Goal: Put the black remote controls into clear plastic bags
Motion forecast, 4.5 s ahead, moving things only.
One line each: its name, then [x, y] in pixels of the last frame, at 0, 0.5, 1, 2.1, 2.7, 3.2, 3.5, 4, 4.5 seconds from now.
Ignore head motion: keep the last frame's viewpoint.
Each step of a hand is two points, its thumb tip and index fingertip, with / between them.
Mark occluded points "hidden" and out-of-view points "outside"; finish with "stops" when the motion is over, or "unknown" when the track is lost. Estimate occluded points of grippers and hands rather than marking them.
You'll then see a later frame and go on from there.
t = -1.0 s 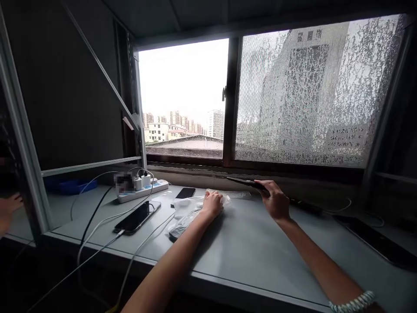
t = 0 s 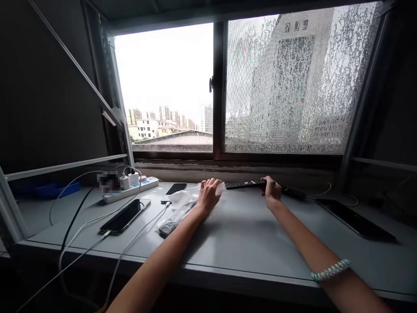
black remote control: [246, 184] [241, 189] [231, 193] [225, 190] [231, 183] [231, 186] [231, 185] [226, 190] [225, 188]
clear plastic bag: [195, 193] [196, 195] [196, 199] [210, 192] [221, 187] stops
left hand: [220, 191]/[223, 185] [224, 196]/[223, 193] [224, 199]/[223, 194] [228, 197]/[225, 184] [229, 193]/[224, 184] [226, 183]/[226, 190] [222, 181]/[222, 190] [224, 183]/[225, 187] [224, 192]/[226, 183]
right hand: [265, 179]/[261, 179] [257, 179]/[254, 181] [244, 179]/[245, 185] [240, 182]/[238, 179] [250, 174]/[248, 173] [249, 175]/[247, 172] [249, 176]/[248, 173] [239, 179]/[237, 183] [245, 176]/[233, 184]

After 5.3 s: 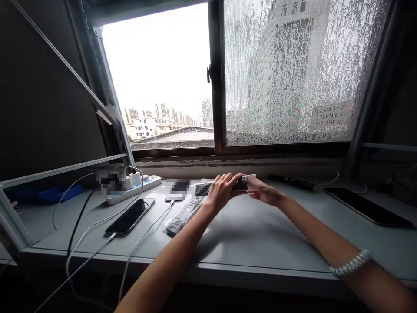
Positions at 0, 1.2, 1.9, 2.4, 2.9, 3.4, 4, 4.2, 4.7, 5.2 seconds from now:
black remote control: [222, 186] [222, 191] [230, 195] [234, 193] [237, 192] [237, 182] [233, 180] [241, 180] [243, 197] [216, 215]
clear plastic bag: [226, 185] [228, 190] [236, 197] [239, 194] [245, 195] [235, 177] [229, 176] [240, 177] [242, 202] [215, 222]
left hand: [247, 192]/[242, 175] [243, 199]/[241, 194] [253, 206]/[262, 207] [252, 202]/[264, 206] [248, 199]/[263, 195] [231, 172]/[238, 168] [226, 169]/[232, 167] [240, 176]/[244, 170] [226, 195]/[220, 184] [231, 185]/[226, 181]
right hand: [243, 179]/[241, 181] [261, 170]/[254, 172] [255, 174]/[253, 176] [253, 175]/[251, 177] [253, 174]/[251, 176] [253, 176]/[250, 176] [234, 193]/[233, 186] [237, 192]/[238, 187] [248, 193]/[244, 188] [232, 199]/[224, 198]

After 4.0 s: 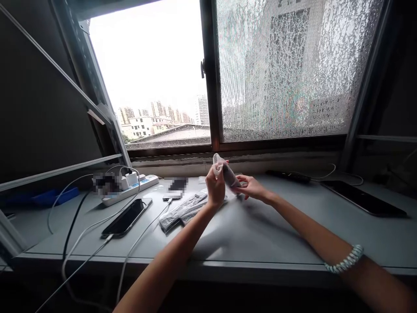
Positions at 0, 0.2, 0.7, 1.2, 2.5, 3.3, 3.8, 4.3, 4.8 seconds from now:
black remote control: [229, 177] [237, 177] [241, 194] [214, 213] [217, 205] stops
clear plastic bag: [225, 173] [236, 174] [239, 198] [213, 219] [216, 209] stops
black remote control: [289, 177] [289, 177] [289, 177] [289, 177] [290, 170] [293, 167] [291, 167] [290, 169] [286, 174]
clear plastic bag: [220, 177] [220, 177] [220, 177] [220, 177] [220, 177] [220, 177] [220, 177] [220, 176] [229, 154]
left hand: [222, 166]/[228, 164] [236, 173]/[240, 167] [224, 193]/[217, 181] [229, 182]/[223, 178] [269, 202]/[271, 195] [342, 224]/[359, 211] [283, 180]/[297, 176] [231, 179]/[230, 176] [232, 155]/[234, 154]
right hand: [231, 190]/[231, 183] [234, 189]/[235, 184] [246, 189]/[241, 185] [230, 196]/[221, 195] [276, 174]/[278, 172] [278, 174]/[278, 171] [279, 176]/[279, 173] [280, 179]/[279, 174] [285, 180]/[287, 174]

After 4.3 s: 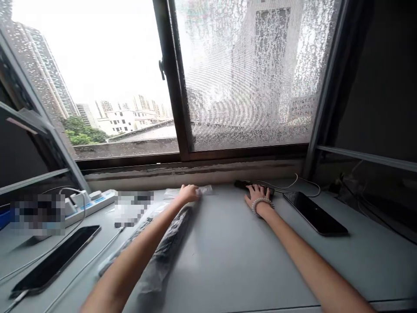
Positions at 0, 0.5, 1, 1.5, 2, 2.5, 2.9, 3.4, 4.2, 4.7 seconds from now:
black remote control: [253, 188] [251, 191] [250, 191] [243, 194] [205, 199] [197, 204] [203, 199] [224, 195] [210, 212] [183, 227]
clear plastic bag: [189, 191] [191, 174] [168, 204] [171, 212] [168, 209] [174, 214] [165, 214] [164, 214] [167, 219] [165, 219]
left hand: [199, 196]/[199, 191] [192, 177]/[194, 175] [183, 207]/[195, 204] [188, 214]/[193, 213] [186, 206]/[188, 207] [195, 218]/[195, 216] [193, 214]/[192, 201] [193, 214]/[193, 204] [198, 223]/[199, 215] [195, 220]/[196, 214]
right hand: [247, 194]/[248, 187] [252, 195]/[255, 188] [256, 192]/[257, 190] [247, 197]/[248, 187] [226, 199]/[216, 193] [225, 203]/[210, 208] [229, 196]/[220, 197] [245, 187]/[242, 181] [235, 194]/[230, 195] [213, 213]/[206, 210]

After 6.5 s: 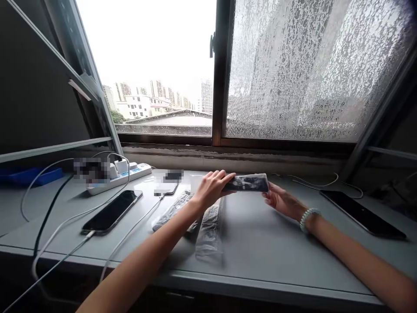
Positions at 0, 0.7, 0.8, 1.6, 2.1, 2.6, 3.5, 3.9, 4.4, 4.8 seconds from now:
black remote control: [210, 225] [210, 225] [210, 225] [210, 225] [210, 225] [233, 216] [260, 216] [265, 214] [262, 204] [253, 197]
clear plastic bag: [209, 232] [209, 232] [209, 232] [209, 232] [209, 232] [235, 224] [265, 221] [269, 218] [267, 207] [258, 199]
black remote control: [235, 183] [229, 193] [228, 191] [249, 200] [251, 186] [256, 189] [261, 203] [265, 202] [255, 191] [244, 187]
clear plastic bag: [229, 183] [240, 195] [239, 192] [261, 207] [256, 188] [260, 191] [265, 206] [270, 204] [258, 191] [248, 187]
black remote in clear bag: [171, 212] [171, 212] [171, 212] [171, 212] [175, 215] [201, 217] [252, 233] [261, 232] [260, 219] [258, 216]
black remote in clear bag: [194, 223] [194, 223] [194, 223] [196, 216] [197, 213] [218, 215] [259, 224] [267, 222] [264, 211] [256, 205]
left hand: [234, 191]/[234, 175] [246, 209]/[248, 188] [245, 205]/[246, 186] [252, 223]/[254, 192] [196, 201]/[199, 183] [217, 201]/[220, 188] [233, 246]/[244, 191] [242, 241]/[251, 190] [259, 230]/[253, 189] unknown
right hand: [265, 183]/[260, 180] [252, 194]/[243, 191] [252, 192]/[244, 190] [258, 210]/[253, 216] [260, 181]/[248, 182] [259, 185]/[252, 185] [247, 213]/[239, 196] [251, 210]/[241, 197] [256, 195]/[253, 189] [262, 190]/[256, 188]

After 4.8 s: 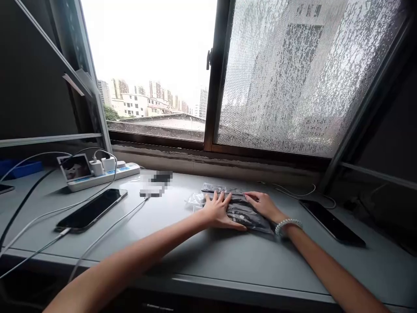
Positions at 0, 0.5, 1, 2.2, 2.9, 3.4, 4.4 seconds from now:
black remote control: [237, 203] [235, 201] [233, 199] [234, 198] [232, 197] [232, 197] [227, 190]
clear plastic bag: [242, 205] [239, 203] [238, 200] [238, 199] [236, 198] [236, 197] [231, 191]
black remote in clear bag: [237, 221] [234, 218] [234, 216] [234, 211] [230, 211] [226, 213] [221, 201]
black remote in clear bag: [238, 210] [237, 209] [236, 207] [236, 204] [233, 204] [231, 204] [225, 195]
right hand: [246, 197]/[242, 195] [244, 197]/[239, 191] [251, 188]/[253, 198] [246, 190]/[252, 206] [250, 189]/[259, 205] [249, 190]/[258, 205] [253, 197]/[257, 207]

